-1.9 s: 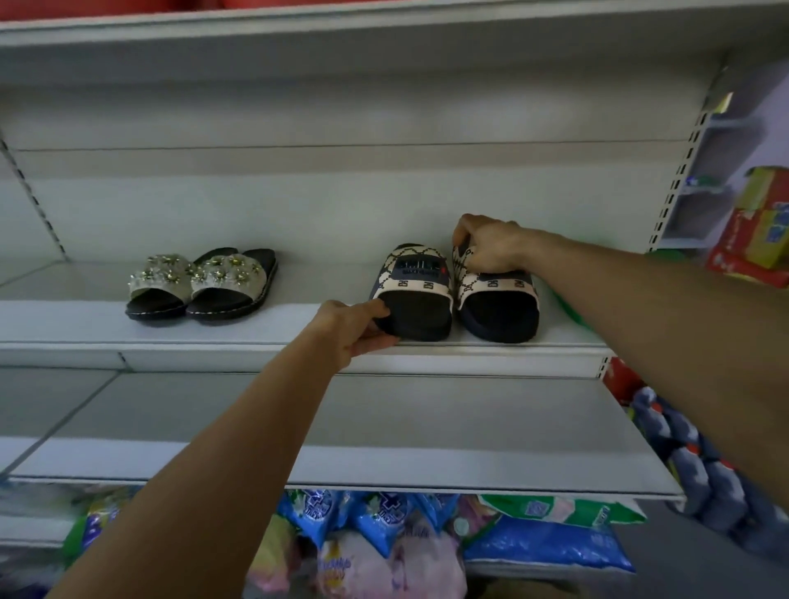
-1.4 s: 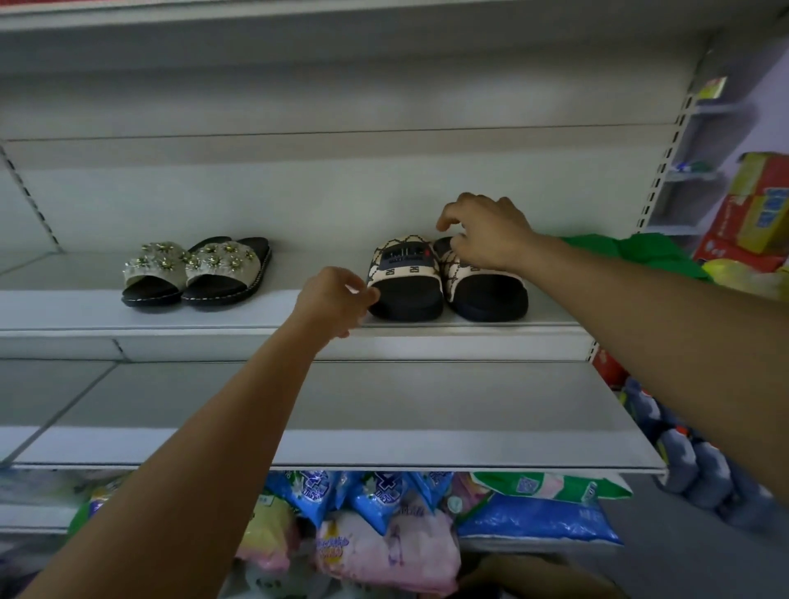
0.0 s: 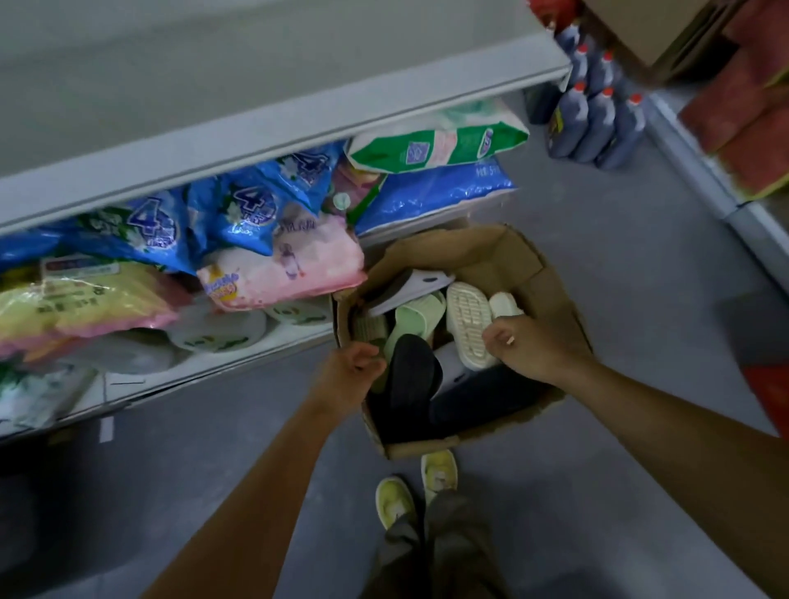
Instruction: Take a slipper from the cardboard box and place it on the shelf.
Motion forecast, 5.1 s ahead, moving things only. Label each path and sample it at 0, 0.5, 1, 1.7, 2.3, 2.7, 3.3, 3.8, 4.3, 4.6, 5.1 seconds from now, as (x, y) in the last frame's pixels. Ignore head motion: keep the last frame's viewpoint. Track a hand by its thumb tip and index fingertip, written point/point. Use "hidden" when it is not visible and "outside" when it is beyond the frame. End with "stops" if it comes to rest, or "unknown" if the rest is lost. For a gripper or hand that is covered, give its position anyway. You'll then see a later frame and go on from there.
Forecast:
gray slipper: (411, 290) (411, 290) (411, 290) (412, 290) (409, 293) (414, 302) (395, 321) (397, 322) (406, 328) (414, 320) (436, 330)
gray slipper: (451, 366) (451, 366) (451, 366) (444, 358) (456, 355) (465, 359) (443, 385) (450, 331) (454, 329) (452, 315) (457, 278)
left hand: (382, 366)/(377, 356) (404, 339)/(401, 337) (397, 334)/(394, 333) (376, 306)/(377, 317) (386, 316)/(388, 320) (403, 340)/(392, 333) (395, 371)/(384, 359) (399, 368)/(389, 359) (404, 380)/(385, 367) (407, 375)/(398, 363) (367, 304)/(371, 306)
right hand: (488, 341)/(482, 340) (486, 359)/(483, 364) (484, 357)/(484, 359) (435, 371)/(446, 345) (460, 342)/(466, 317) (484, 324)/(486, 306) (457, 354)/(456, 344) (460, 329)/(460, 310) (411, 337)/(445, 322) (432, 312)/(433, 315) (464, 318)/(460, 318)

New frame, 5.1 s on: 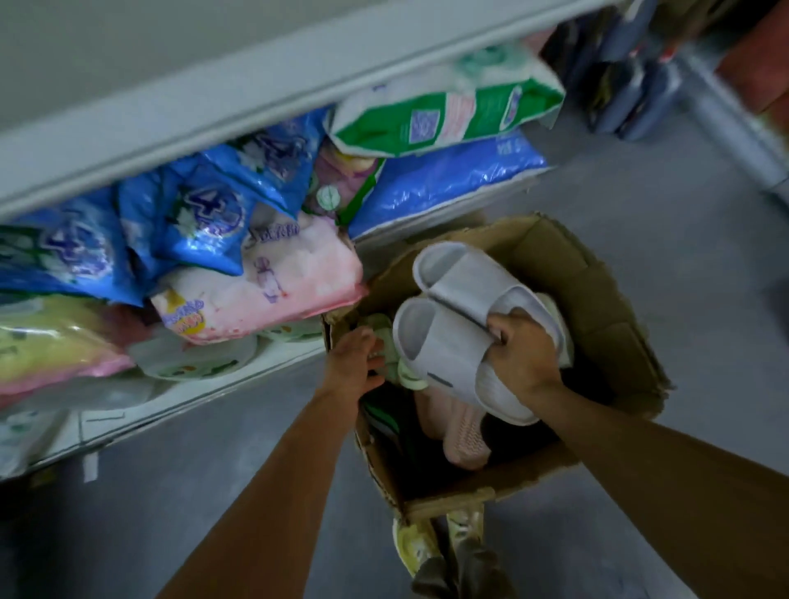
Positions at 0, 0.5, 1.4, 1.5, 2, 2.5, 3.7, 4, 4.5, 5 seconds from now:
gray slipper: (459, 357) (480, 367) hidden hidden hidden hidden hidden hidden hidden hidden
gray slipper: (483, 291) (489, 224) hidden hidden hidden hidden hidden hidden hidden hidden
left hand: (370, 332)/(374, 331) (328, 247)/(340, 235) unknown
right hand: (496, 342)/(491, 342) (585, 348)/(528, 320) unknown

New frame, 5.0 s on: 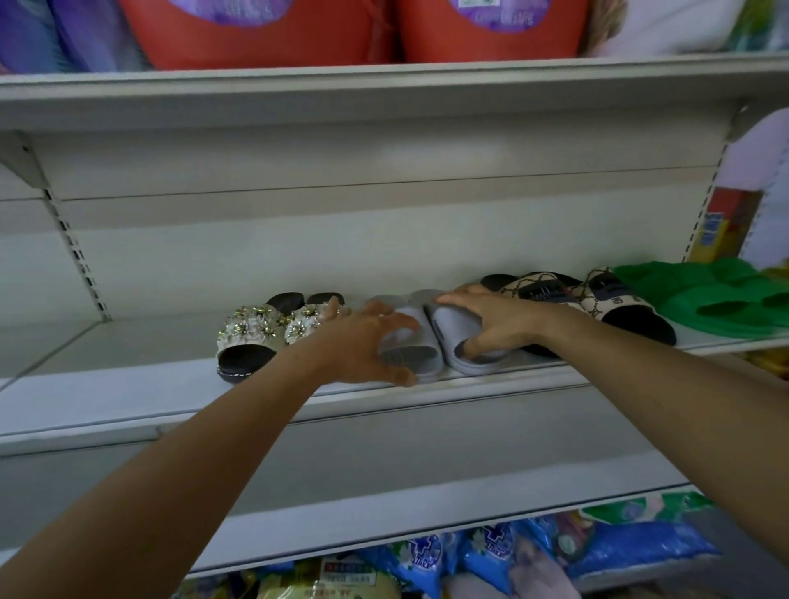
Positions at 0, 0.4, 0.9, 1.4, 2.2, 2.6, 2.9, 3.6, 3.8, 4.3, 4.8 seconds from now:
left hand: (416, 380)/(418, 324) (429, 358)/(415, 311) (555, 380)/(544, 347) outside outside outside outside outside outside outside outside
right hand: (458, 350)/(438, 294) (468, 339)/(459, 293) (607, 372)/(588, 344) outside outside outside outside outside outside outside/(773, 574) outside/(625, 559)

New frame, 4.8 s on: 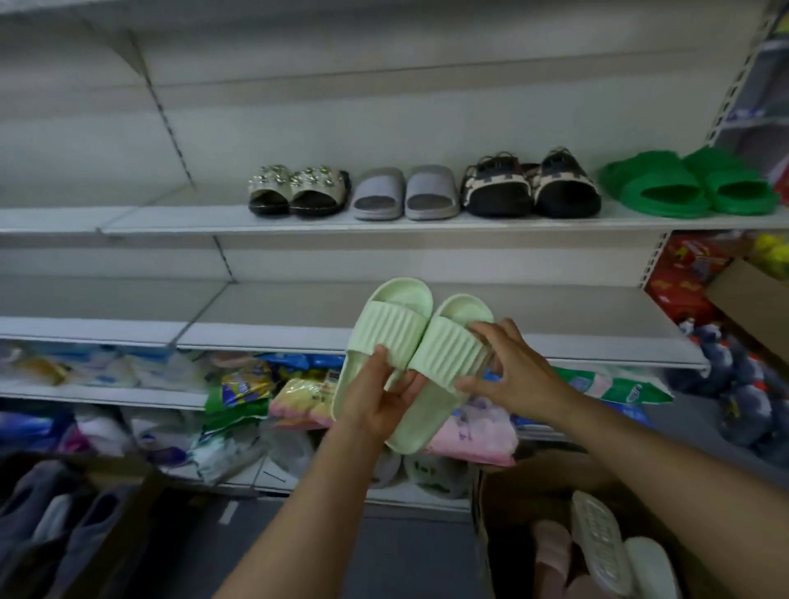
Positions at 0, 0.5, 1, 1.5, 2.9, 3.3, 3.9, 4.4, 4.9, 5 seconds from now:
light green slipper: (440, 371) (200, 298) (160, 207) (186, 196) (217, 200) stops
light green slipper: (381, 343) (171, 367) (111, 249) (130, 211) (165, 195) stops
left hand: (392, 346)/(405, 348) (170, 290)/(176, 296) (133, 183)/(140, 190) (171, 169)/(171, 175) (171, 197)/(169, 158) (331, 293)/(343, 252) (566, 469)/(569, 439) (596, 524)/(590, 520) (601, 556)/(594, 566) (601, 561)/(595, 566)
right hand: (456, 381)/(467, 326) (248, 301)/(257, 285) (173, 235)/(177, 197) (178, 236)/(180, 212) (218, 219)/(222, 190) (407, 316)/(425, 273) (705, 522)/(712, 494) (685, 576)/(691, 566) (662, 594)/outside outside

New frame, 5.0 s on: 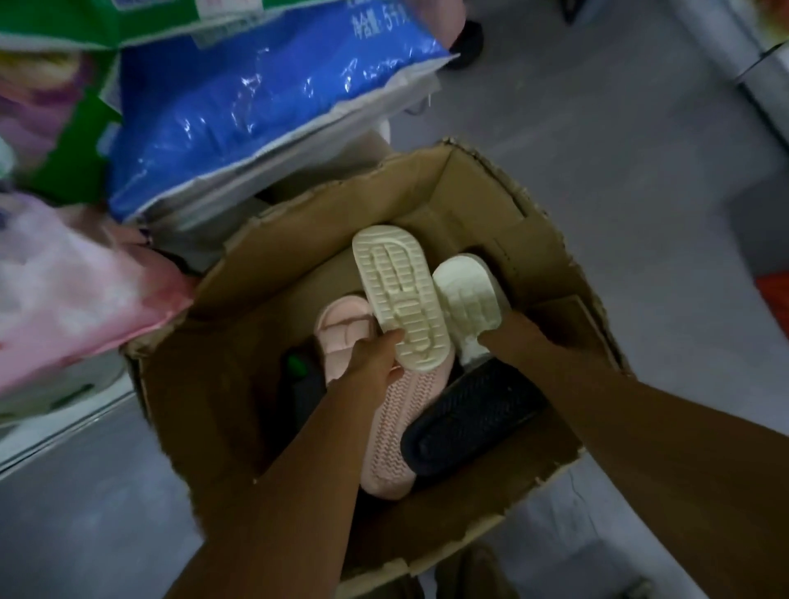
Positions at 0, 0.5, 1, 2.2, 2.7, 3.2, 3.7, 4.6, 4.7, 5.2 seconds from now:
cream slipper: (401, 296) (357, 317) (381, 356) (389, 367) (382, 414) hidden hidden hidden hidden hidden
cream slipper: (470, 304) (464, 283) (454, 313) (449, 307) (434, 233) hidden hidden hidden hidden hidden
left hand: (404, 332)/(402, 333) (379, 373)/(351, 361) (353, 414)/(347, 389) (310, 376)/(318, 376) (123, 371)/(163, 354) unknown
right hand: (481, 333)/(492, 331) (447, 334)/(491, 308) (449, 332)/(450, 330) (425, 333)/(424, 332) (442, 341)/(430, 328) unknown

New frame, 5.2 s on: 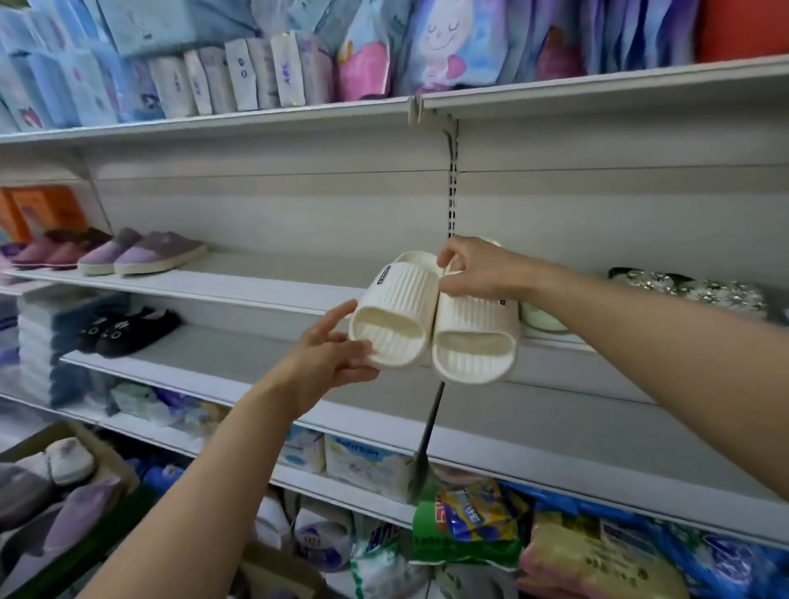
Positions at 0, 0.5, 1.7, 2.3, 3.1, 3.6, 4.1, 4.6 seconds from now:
cream slipper: (397, 310) (337, 268) (348, 274) hidden hidden hidden hidden hidden
cream slipper: (476, 319) (404, 275) (399, 279) hidden hidden hidden hidden hidden
left hand: (369, 350)/(363, 307) (328, 296)/(328, 271) (481, 321)/(484, 301) outside outside outside outside outside
right hand: (440, 286)/(437, 269) (387, 253)/(389, 256) (559, 344)/(574, 327) unknown

